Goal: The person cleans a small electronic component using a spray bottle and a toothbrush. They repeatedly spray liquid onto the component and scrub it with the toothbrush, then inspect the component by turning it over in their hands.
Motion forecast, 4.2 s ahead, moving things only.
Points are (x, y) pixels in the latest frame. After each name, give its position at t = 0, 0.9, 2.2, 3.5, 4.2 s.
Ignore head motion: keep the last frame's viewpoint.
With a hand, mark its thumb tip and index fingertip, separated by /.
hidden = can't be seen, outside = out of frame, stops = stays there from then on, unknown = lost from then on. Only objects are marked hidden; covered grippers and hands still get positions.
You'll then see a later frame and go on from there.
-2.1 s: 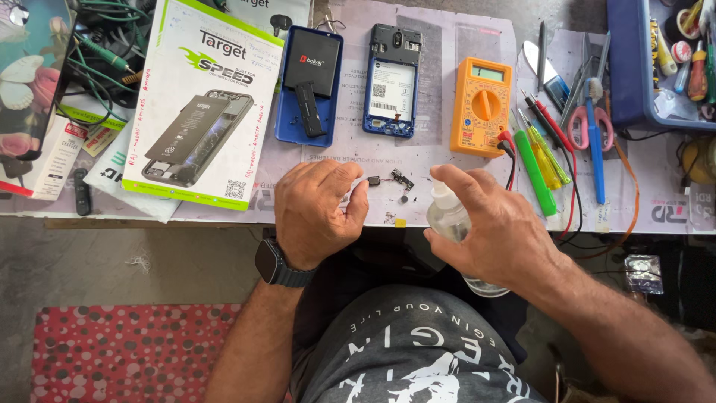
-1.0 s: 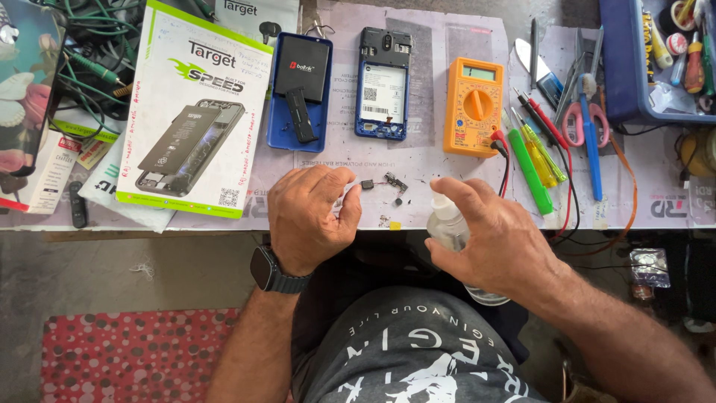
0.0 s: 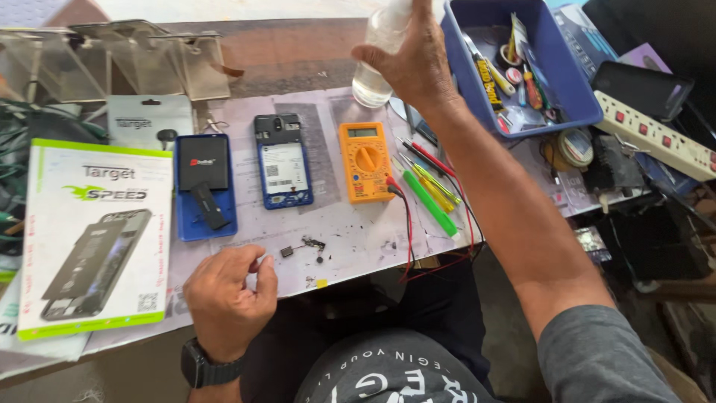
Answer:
clear spray bottle: (384, 50) (356, 126) stops
blue toothbrush: (455, 196) (465, 207) (372, 253) (359, 272) (357, 263)
small black circuit board with wired parts: (312, 244) (312, 244) (312, 244) (293, 273) (292, 270)
left hand: (266, 257)/(259, 254) (290, 258)/(289, 242) (292, 261)/(296, 251) (301, 280)/(294, 286) (304, 283)/(300, 283)
right hand: (356, 51)/outside (461, 215)/(462, 199) (385, 266)/(372, 255) (377, 278)/(361, 266) (377, 269)/(358, 262)

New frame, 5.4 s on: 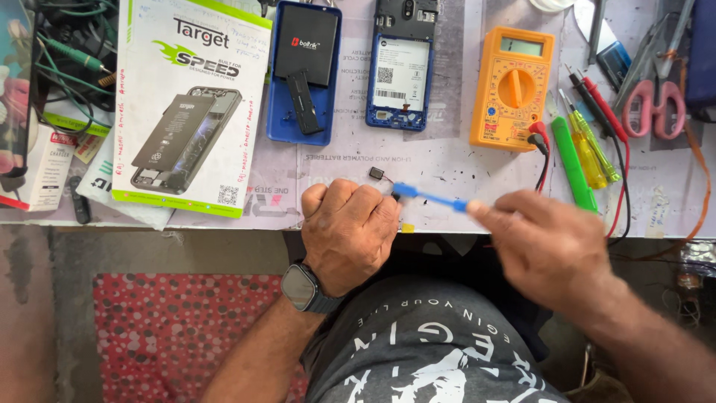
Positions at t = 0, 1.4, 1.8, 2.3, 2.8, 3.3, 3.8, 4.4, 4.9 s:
right hand: (492, 226)/(470, 207) (486, 225)/(468, 209) (485, 226)/(470, 210) (488, 231)/(465, 212) (488, 227)/(468, 210) (487, 227)/(469, 212) (492, 228)/(474, 211) (494, 229)/(475, 212) (482, 210)/(469, 196)

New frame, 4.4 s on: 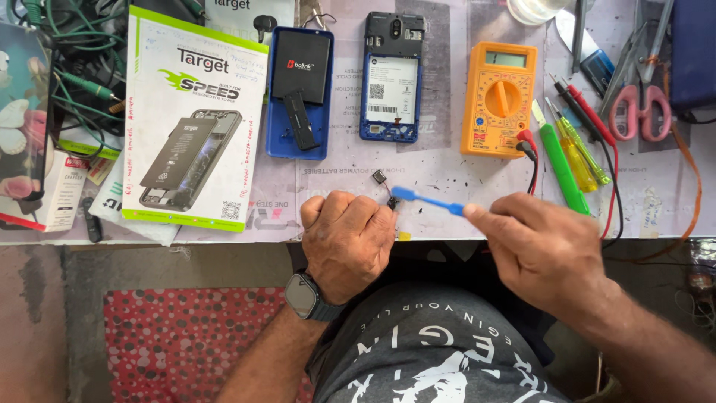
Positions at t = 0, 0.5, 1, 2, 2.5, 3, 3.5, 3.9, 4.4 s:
clear spray bottle: (537, 8) (537, 8) (537, 8) outside hidden (474, 293) (440, 279) (435, 284) (474, 194)
blue toothbrush: (458, 209) (447, 197) (451, 194) (474, 150) stops
small black circuit board with wired parts: (393, 200) (396, 202) (395, 203) (402, 193) stops
left hand: (393, 215)/(390, 214) (397, 216)/(392, 215) (397, 217)/(393, 216) (405, 207)/(397, 206) stops
right hand: (486, 230)/(467, 213) (473, 211)/(460, 198) (470, 209)/(458, 196) outside (672, 325)/(547, 145) (450, 251)/(460, 160) (433, 234)/(429, 156) (431, 226)/(437, 146) unknown

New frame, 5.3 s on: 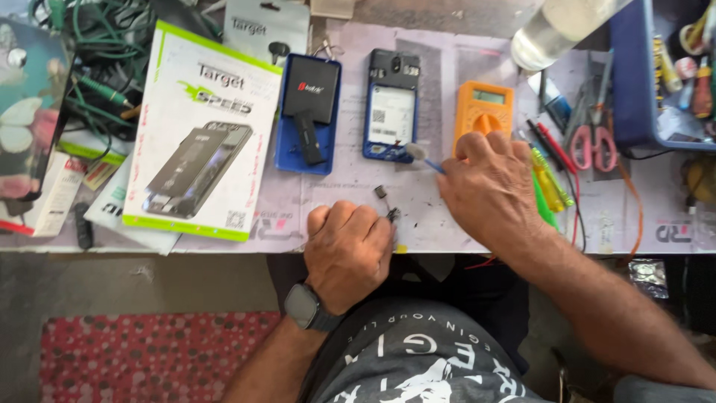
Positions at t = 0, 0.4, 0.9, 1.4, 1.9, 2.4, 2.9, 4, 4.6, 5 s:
blue toothbrush: (443, 171) (452, 199) (434, 208) (436, 210) (436, 210) (441, 207) (438, 211) (439, 207) (445, 202) (428, 208)
right hand: (437, 182)/(446, 171) (446, 211)/(442, 186) (438, 219)/(428, 203) (442, 218)/(426, 208) (444, 214)/(428, 205) (438, 217)/(430, 207) (437, 217)/(430, 207) (434, 217)/(429, 207) (436, 212)/(433, 200) (423, 214)/(421, 202)

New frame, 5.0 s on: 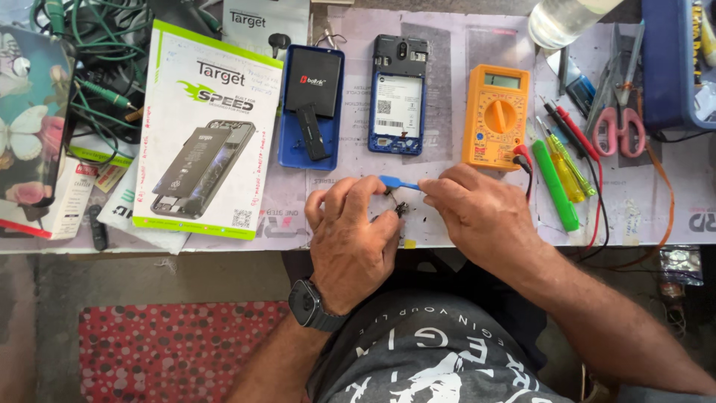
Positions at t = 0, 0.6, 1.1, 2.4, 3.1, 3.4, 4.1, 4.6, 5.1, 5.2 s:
blue toothbrush: (437, 191) (454, 213) (449, 206) (456, 209) (460, 207) (460, 212) (452, 216) (454, 214) (452, 220) (451, 220)
left hand: (396, 228)/(392, 227) (396, 222)/(390, 223) (396, 217)/(391, 221) (398, 221)/(393, 223) (398, 220)/(392, 224) (398, 221)/(391, 224) (398, 220)/(391, 224) (398, 220)/(390, 220) (362, 219)/(376, 201) (360, 218)/(375, 201)
right hand: (431, 198)/(430, 185) (453, 221)/(450, 209) (457, 220)/(441, 207) (453, 214)/(445, 207) (457, 221)/(449, 211) (456, 220)/(449, 211) (444, 225)/(442, 217) (448, 219)/(447, 210) (451, 226)/(444, 216) (449, 226)/(444, 216)

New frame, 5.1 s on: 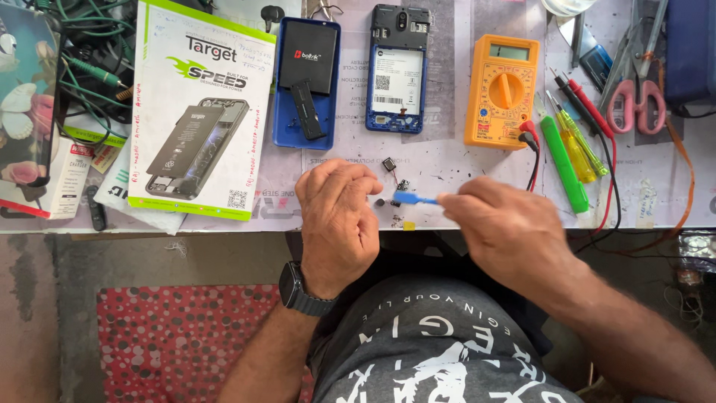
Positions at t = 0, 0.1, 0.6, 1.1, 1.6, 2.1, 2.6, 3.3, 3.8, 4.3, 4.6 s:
clear spray bottle: (568, 6) (568, 6) (568, 6) (568, 6) (568, 6) (568, 6) outside (509, 285) (472, 256) stops
blue toothbrush: (451, 204) (450, 203) (451, 203) (445, 204) (475, 185) (503, 177) stops
left hand: (361, 204)/(375, 185) (360, 203)/(374, 185) (366, 204)/(376, 190) (382, 202)/(383, 190) (394, 206)/(385, 182) (388, 214)/(401, 176) (383, 205)/(392, 170) (381, 195)/(391, 164) (384, 185)/(393, 151) stops
right hand: (452, 211)/(445, 201) (450, 211)/(445, 201) (449, 214)/(443, 204) (443, 214)/(437, 203) (471, 191)/(473, 173) (548, 115)/(592, 87) outside (494, 298)/(500, 187) (443, 253)/(444, 181) (439, 250)/(444, 180) (442, 247)/(451, 180)

